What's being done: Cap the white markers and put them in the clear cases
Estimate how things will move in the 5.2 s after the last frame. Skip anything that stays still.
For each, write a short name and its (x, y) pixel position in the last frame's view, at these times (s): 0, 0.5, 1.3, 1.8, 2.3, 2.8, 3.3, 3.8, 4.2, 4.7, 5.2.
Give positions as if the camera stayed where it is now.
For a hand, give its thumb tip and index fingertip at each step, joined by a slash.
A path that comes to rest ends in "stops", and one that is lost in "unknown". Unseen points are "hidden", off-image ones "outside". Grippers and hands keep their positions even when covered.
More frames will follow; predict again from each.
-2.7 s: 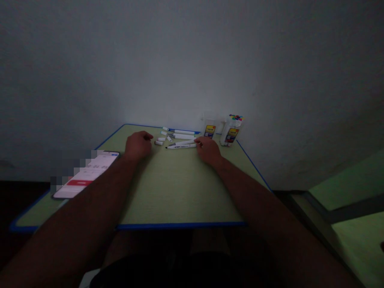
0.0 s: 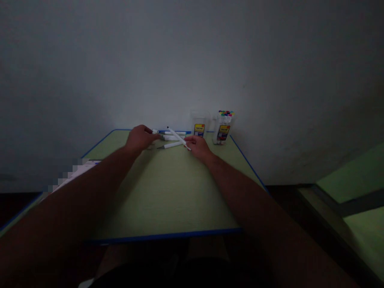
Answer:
white marker with purple ends: (180, 139) (174, 139) (180, 146) (179, 147) (176, 149) (177, 149) (180, 147) (179, 147) (180, 147) (180, 145) (183, 143)
left hand: (161, 137)/(154, 136) (148, 139)/(144, 135) (149, 137)/(145, 134) (151, 141)/(147, 136) (149, 141)/(147, 136) (150, 142)/(148, 137) (151, 145)/(148, 139) (153, 142)/(150, 138) (154, 141)/(152, 138) stops
right hand: (186, 143)/(183, 140) (182, 147)/(178, 149) (186, 154)/(185, 153) (186, 155)/(184, 154) (186, 153)/(183, 152) (188, 152)/(185, 150) (189, 151)/(186, 148) (189, 150)/(187, 147) (189, 150)/(187, 147) (191, 145)/(188, 146) (195, 142)/(189, 144)

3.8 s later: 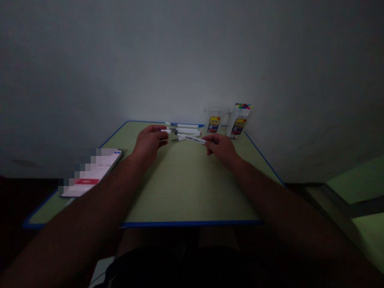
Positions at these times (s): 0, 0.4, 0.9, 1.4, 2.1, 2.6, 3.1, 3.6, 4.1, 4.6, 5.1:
white marker with purple ends: (194, 139) (195, 139) (196, 138) (199, 135) (201, 139) (205, 137) (205, 137) (205, 136) (202, 134) (199, 135) (197, 137)
white cap with purple tip: (166, 131) (168, 132) (169, 130) (169, 130) (168, 131) (167, 132) (167, 133) (169, 132) (169, 131) (173, 135) (175, 136)
left hand: (169, 134)/(166, 129) (171, 132)/(169, 130) (170, 131)/(169, 130) (169, 130)/(168, 130) (171, 134)/(167, 130) (171, 138)/(170, 132) (171, 137)/(171, 132) (173, 137)/(172, 132) (174, 134)/(171, 130) (178, 138)/(175, 134) (180, 140)/(178, 136)
right hand: (204, 143)/(201, 140) (204, 143)/(202, 140) (206, 138)/(203, 139) (210, 135)/(205, 137) (202, 140)/(204, 135) (203, 141)/(203, 136) (203, 141)/(203, 136) (203, 140)/(204, 135) (206, 136)/(210, 133) (205, 137)/(209, 134) (202, 140)/(205, 136)

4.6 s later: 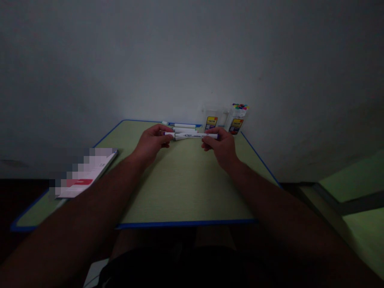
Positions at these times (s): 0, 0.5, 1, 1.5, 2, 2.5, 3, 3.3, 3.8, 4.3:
white marker with purple ends: (196, 135) (194, 137) (190, 141) (191, 142) (192, 138) (184, 136) (181, 139) (176, 142) (178, 150) (192, 143)
white cap with purple tip: (170, 134) (172, 136) (170, 141) (171, 141) (171, 137) (168, 128) (165, 124) (173, 121) (193, 135) (209, 135)
left hand: (174, 138)/(171, 133) (177, 140)/(175, 135) (183, 146)/(181, 140) (184, 144)/(180, 141) (184, 142)/(178, 136) (182, 138)/(180, 136) (178, 132)/(177, 133) (179, 132)/(176, 135) (189, 144)/(185, 146) (183, 138)/(186, 145)
right hand: (202, 137)/(206, 134) (199, 140)/(202, 136) (194, 145)/(198, 141) (195, 146)/(198, 141) (198, 141)/(203, 137) (194, 145)/(196, 144) (195, 145)/(195, 144) (195, 144)/(197, 144) (199, 135)/(199, 135) (209, 132)/(209, 132)

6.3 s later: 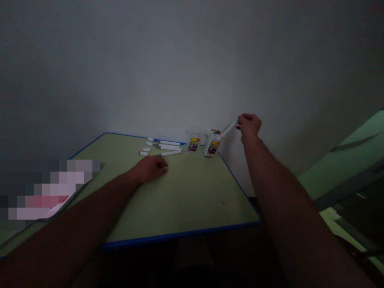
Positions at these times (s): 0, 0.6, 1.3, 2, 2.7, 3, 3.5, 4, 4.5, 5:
white marker with purple ends: (230, 128) (219, 141) hidden hidden hidden hidden hidden hidden hidden hidden
white marker with reddish-brown ends: (170, 153) (170, 153) (170, 153) (170, 153) (171, 158) (170, 161) (171, 154) (178, 154) stops
white cap with reddish-brown tip: (144, 153) (144, 153) (144, 153) (144, 153) (144, 153) (144, 153) (145, 155) (145, 157) (154, 154) (156, 154)
left hand: (166, 170)/(166, 169) (167, 170)/(167, 168) (167, 170)/(167, 169) (135, 154)/(141, 148) (136, 159)/(141, 151) (135, 159)/(141, 150) (139, 160)/(144, 152) (143, 159)/(145, 156) (155, 155)/(155, 152) (156, 155)/(155, 153)
right hand: (240, 118)/(242, 115) (224, 131)/(225, 130) unknown

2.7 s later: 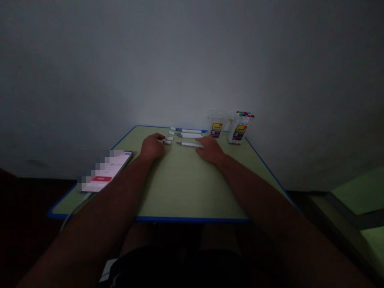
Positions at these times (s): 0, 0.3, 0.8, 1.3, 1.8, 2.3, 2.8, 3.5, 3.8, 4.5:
white marker with reddish-brown ends: (190, 145) (190, 147) (192, 139) (197, 139) (198, 139) (198, 140) (197, 141) (197, 140) (195, 141) (191, 142)
white cap with reddish-brown tip: (167, 142) (167, 142) (167, 143) (168, 145) (175, 141) (177, 142) (177, 141) (177, 141) (175, 138) (172, 136)
left hand: (160, 148)/(164, 139) (160, 147)/(164, 139) (163, 148)/(168, 141) (166, 147)/(168, 144) (176, 143)/(176, 140) (177, 143)/(176, 141) (178, 143)/(176, 141) (178, 144)/(176, 141) (177, 141)/(175, 138) (174, 139)/(172, 135)
right hand: (197, 149)/(195, 140) (199, 149)/(195, 144) (202, 146)/(199, 141) (201, 141)/(199, 138) (201, 142)/(199, 138) (200, 142)/(197, 139) (200, 144)/(197, 139) (198, 146)/(197, 142) (199, 148)/(198, 144) (200, 148)/(199, 147)

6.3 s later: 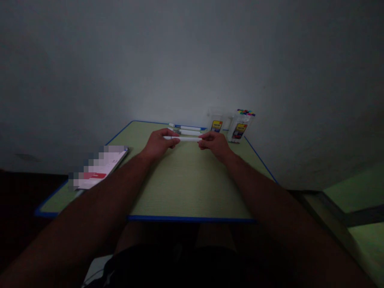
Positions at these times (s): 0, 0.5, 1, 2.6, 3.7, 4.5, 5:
white marker with reddish-brown ends: (188, 138) (188, 137) (185, 138) (193, 133) (224, 104) (212, 120) hidden
white cap with reddish-brown tip: (168, 138) (169, 137) (168, 125) (209, 129) hidden (215, 110) hidden
left hand: (180, 141)/(178, 138) (181, 140)/(177, 136) (180, 134)/(177, 135) (180, 140)/(179, 136) (179, 149)/(180, 150) (181, 149)/(181, 150) (176, 146)/(177, 148)
right hand: (198, 142)/(200, 138) (198, 140)/(201, 136) (192, 148)/(195, 147) (209, 127)/(211, 128) (233, 91)/(234, 92) (214, 109)/(218, 107) (204, 103)/(204, 107)

